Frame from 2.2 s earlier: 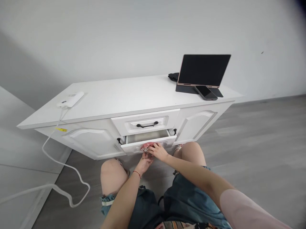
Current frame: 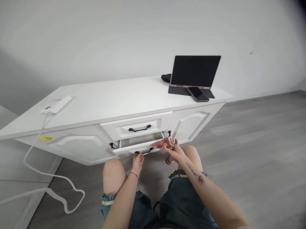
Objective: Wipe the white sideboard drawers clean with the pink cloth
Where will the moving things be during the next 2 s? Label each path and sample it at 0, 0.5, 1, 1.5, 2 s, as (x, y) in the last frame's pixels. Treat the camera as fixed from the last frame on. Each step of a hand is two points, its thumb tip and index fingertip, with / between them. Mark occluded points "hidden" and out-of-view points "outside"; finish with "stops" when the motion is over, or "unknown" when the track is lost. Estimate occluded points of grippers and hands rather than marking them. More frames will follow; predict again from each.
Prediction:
pink patterned cloth: (165, 143) (191, 141) (186, 140) (169, 151) (154, 215)
white drawer with black handle: (142, 149) (142, 145) (142, 140) stops
left hand: (142, 152)/(139, 153) (142, 149)/(139, 151) (141, 142)/(138, 144) (155, 160)/(156, 157) unknown
right hand: (171, 139)/(171, 145) (195, 143)/(194, 141) (191, 140)/(189, 139) (174, 153)/(170, 148) (163, 209)/(158, 192)

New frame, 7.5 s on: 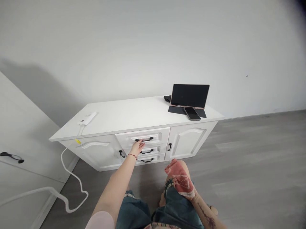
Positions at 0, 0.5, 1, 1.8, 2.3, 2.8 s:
pink patterned cloth: hidden (183, 175) (161, 169) (131, 161) (131, 153) (132, 137)
white drawer with black handle: (144, 138) (144, 146) (145, 159) (146, 170) stops
left hand: (142, 140)/(141, 139) (143, 149)/(140, 150) (143, 162)/(141, 164) (145, 173)/(141, 176) (142, 173)/(141, 177) (142, 172)/(142, 177)

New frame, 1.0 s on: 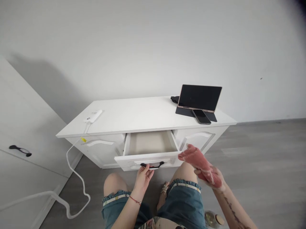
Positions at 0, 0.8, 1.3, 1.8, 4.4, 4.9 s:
pink patterned cloth: (168, 174) (136, 163) (136, 154) (137, 137) (166, 143) (172, 151)
white drawer with black handle: (151, 162) (153, 174) (153, 174) (153, 173) (153, 167) (152, 161)
left hand: (149, 165)/(147, 167) (151, 176)/(147, 180) (149, 176)/(147, 181) (148, 176)/(147, 180) (149, 170)/(148, 172) (149, 164)/(147, 167)

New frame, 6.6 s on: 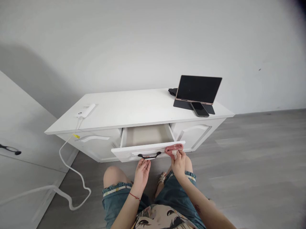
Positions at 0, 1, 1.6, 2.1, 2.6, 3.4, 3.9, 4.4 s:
pink patterned cloth: (174, 149) (129, 162) (151, 154) (176, 149) (194, 153) (189, 157) (182, 162) (167, 174)
white drawer with black handle: (149, 152) (150, 152) (149, 151) (149, 150) (148, 147) (146, 132) stops
left hand: (147, 162)/(143, 160) (127, 173)/(126, 173) (141, 159)/(141, 157) (146, 154)/(146, 154) (147, 151)/(145, 153) (146, 135)/(144, 136) (150, 138)/(150, 140) (164, 168)/(164, 167)
right hand: (173, 156)/(174, 152) (129, 158)/(128, 159) (154, 151)/(153, 149) (180, 146)/(180, 145) (194, 149)/(194, 147) (190, 157)/(190, 159) (181, 167)/(182, 164) (169, 184)/(166, 172)

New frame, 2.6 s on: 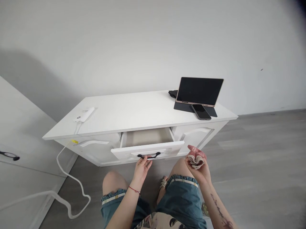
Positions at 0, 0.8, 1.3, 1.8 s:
pink patterned cloth: (197, 158) (191, 163) (184, 169) (169, 183)
white drawer with black handle: (148, 152) (147, 137) stops
left hand: (147, 156)/(146, 158) (146, 139)/(144, 140) (150, 142)/(150, 145) (165, 176)/(165, 175)
right hand: (197, 155)/(196, 153) (192, 163)/(193, 165) (184, 175)/(184, 171) (170, 194)/(167, 181)

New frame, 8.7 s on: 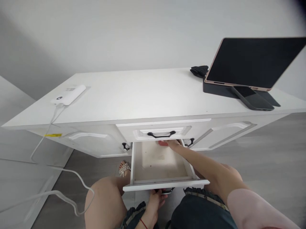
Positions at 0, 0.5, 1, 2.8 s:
pink patterned cloth: hidden (170, 171) (181, 156) (177, 167)
white drawer with black handle: (165, 186) (161, 185) (162, 178) (160, 162)
left hand: (161, 188)/(160, 188) (161, 188)/(159, 188) (162, 182)/(159, 182) (163, 181)/(157, 168)

